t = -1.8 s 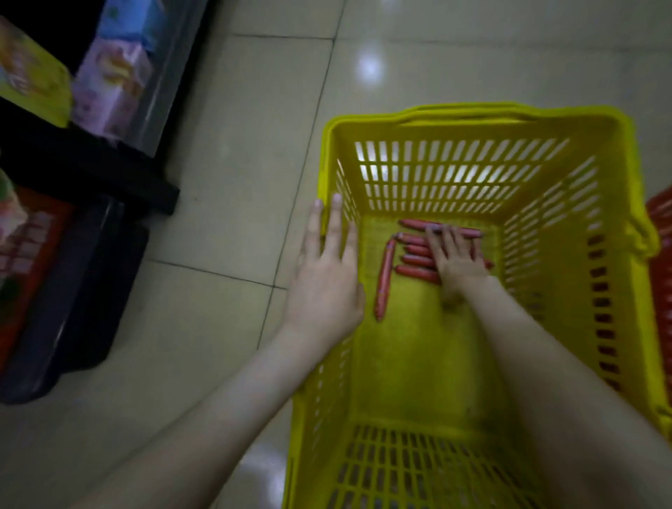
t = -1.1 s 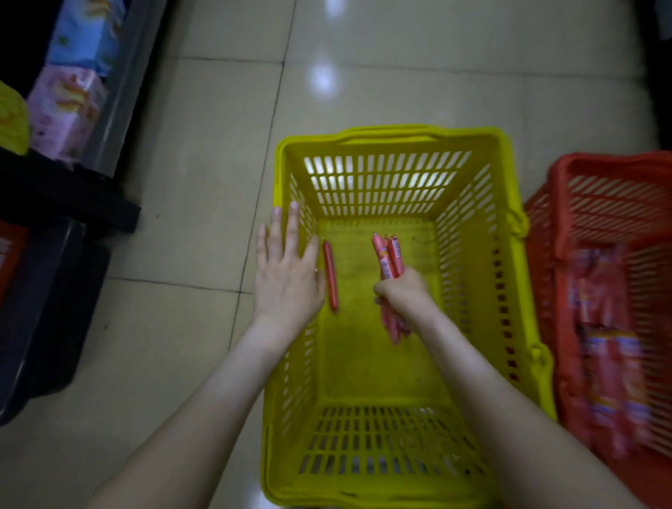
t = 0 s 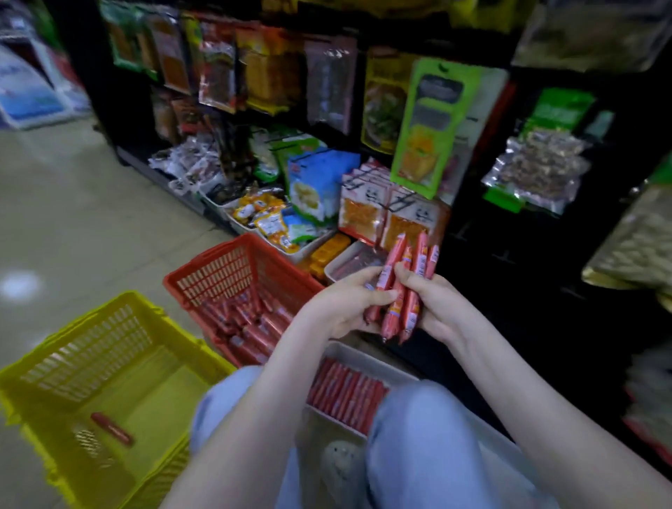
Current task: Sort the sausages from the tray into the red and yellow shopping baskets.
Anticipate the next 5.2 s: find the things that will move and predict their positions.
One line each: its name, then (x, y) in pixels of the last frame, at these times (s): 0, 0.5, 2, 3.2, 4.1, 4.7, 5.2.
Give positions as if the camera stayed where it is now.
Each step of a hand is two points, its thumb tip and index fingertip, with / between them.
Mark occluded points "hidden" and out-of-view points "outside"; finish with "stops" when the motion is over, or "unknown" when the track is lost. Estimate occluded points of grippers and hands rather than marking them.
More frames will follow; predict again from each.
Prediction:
bunch of thin red sausages: (406, 287) (393, 367) (383, 405) (380, 400) (377, 396) hidden hidden
left hand: (399, 298)/(403, 279) (362, 368)/(364, 364) (367, 405)/(356, 402) (367, 414)/(374, 396) (360, 380)/(356, 361) (244, 292)/(237, 282) (78, 430)/(41, 417)
right hand: (395, 271)/(386, 272) (384, 374)/(388, 371) (394, 406)/(404, 403) (377, 416)/(375, 397) (379, 388)/(385, 368) (275, 283)/(274, 264) (157, 383)/(116, 370)

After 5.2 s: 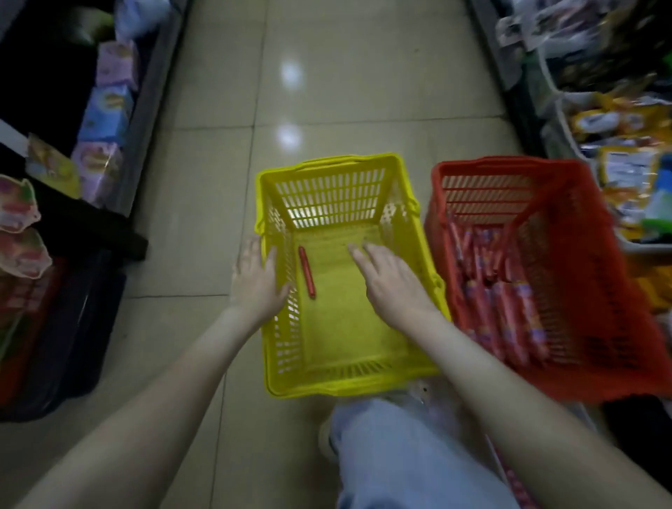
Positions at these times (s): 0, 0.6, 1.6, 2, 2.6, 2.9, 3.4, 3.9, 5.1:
single thin red sausage: (307, 272) (311, 280) outside outside outside hidden hidden hidden hidden
left hand: (292, 281)/(274, 245) (286, 290)/(277, 257) outside (632, 458)/(645, 438) (587, 446)/(605, 432) (609, 388)/(580, 350) (522, 320)/(513, 303) (458, 254)/(453, 230) unknown
right hand: (373, 296)/(349, 255) (324, 297)/(317, 284) outside outside outside (637, 428)/(669, 393) (591, 371)/(587, 353) (530, 319)/(532, 280) unknown

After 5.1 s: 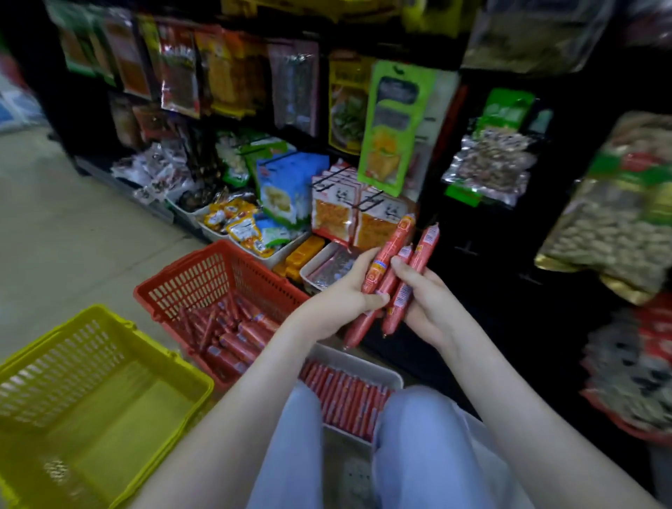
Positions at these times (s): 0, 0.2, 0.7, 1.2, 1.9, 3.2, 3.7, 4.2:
bunch of three red sausages: (393, 279) (443, 299) (455, 373) (426, 442) (422, 433) hidden hidden hidden
left hand: (387, 298)/(388, 250) (432, 314)/(442, 272) (440, 391)/(446, 361) (413, 433)/(414, 403) (408, 435)/(407, 410) (177, 329)/(164, 322) (181, 328)/(181, 327) (179, 327)/(181, 326)
right hand: (391, 261)/(380, 260) (445, 275)/(432, 276) (444, 369)/(443, 366) (418, 428)/(418, 430) (417, 455)/(436, 431) (211, 317)/(203, 299) (199, 330)/(208, 310) (200, 337)/(219, 314)

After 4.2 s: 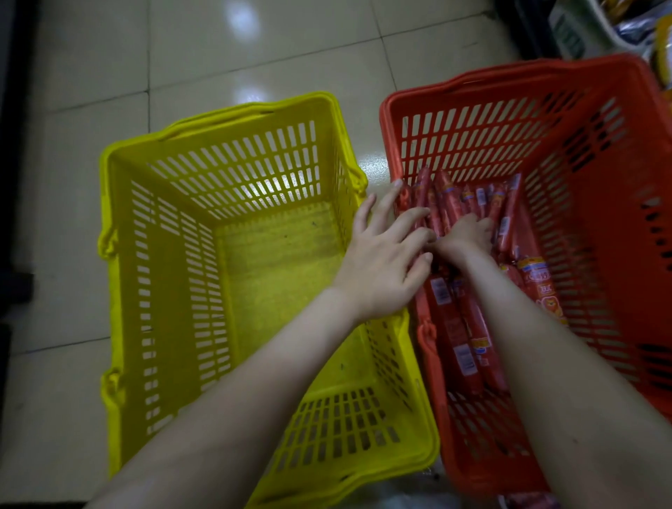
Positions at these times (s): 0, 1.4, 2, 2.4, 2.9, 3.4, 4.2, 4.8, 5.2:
bunch of four red sausages: (457, 208) (538, 214) hidden hidden outside outside outside outside outside
right hand: (424, 242)/(472, 218) (496, 251)/(509, 226) unknown

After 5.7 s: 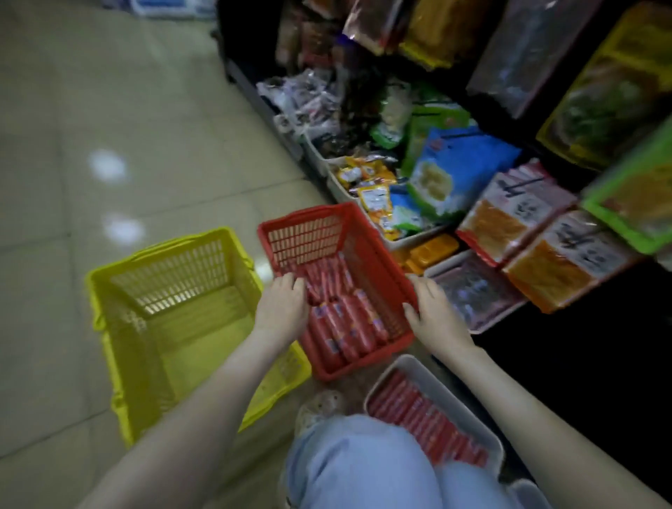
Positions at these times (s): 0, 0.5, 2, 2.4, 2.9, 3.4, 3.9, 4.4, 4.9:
bunch of four red sausages: hidden hidden (299, 290) (319, 264) (403, 243) (603, 321) (551, 456) outside outside
left hand: (299, 304)/(294, 300) (293, 289)/(291, 281) (294, 287)/(293, 280) (297, 288)/(290, 278) (420, 258)/(407, 218) outside (570, 477)/(584, 457) outside/(525, 502) outside
right hand: (401, 300)/(403, 272) (299, 291)/(303, 268) (291, 287)/(295, 282) (311, 268)/(312, 258) (400, 245)/(387, 237) outside/(657, 354) (598, 483)/(598, 472) outside outside

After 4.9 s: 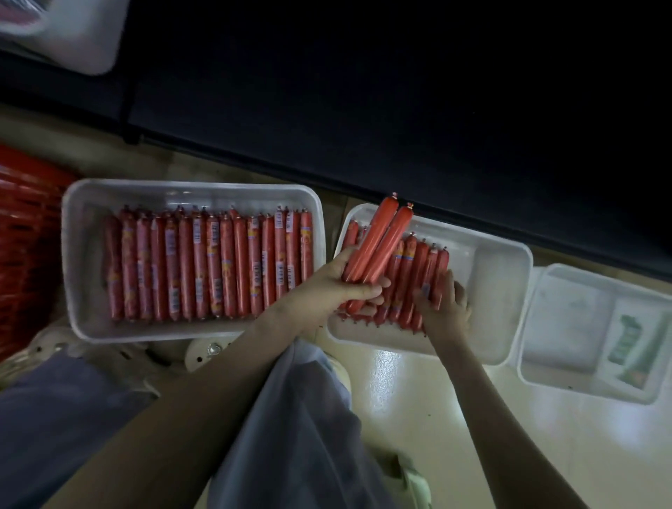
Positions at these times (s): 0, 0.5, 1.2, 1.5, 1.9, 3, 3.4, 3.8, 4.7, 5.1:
bunch of four red sausages: (397, 264) (447, 284) (443, 288) (445, 313) stops
bunch of red sausages: hidden hidden hidden hidden hidden hidden outside hidden hidden (431, 247)
left hand: (382, 291)/(381, 251) (364, 290)/(378, 264) (361, 280)/(372, 247) (325, 239)/(321, 211) unknown
right hand: (414, 282)/(431, 271) (439, 282)/(444, 279) (432, 293)/(466, 272) (394, 237)/(419, 188) unknown

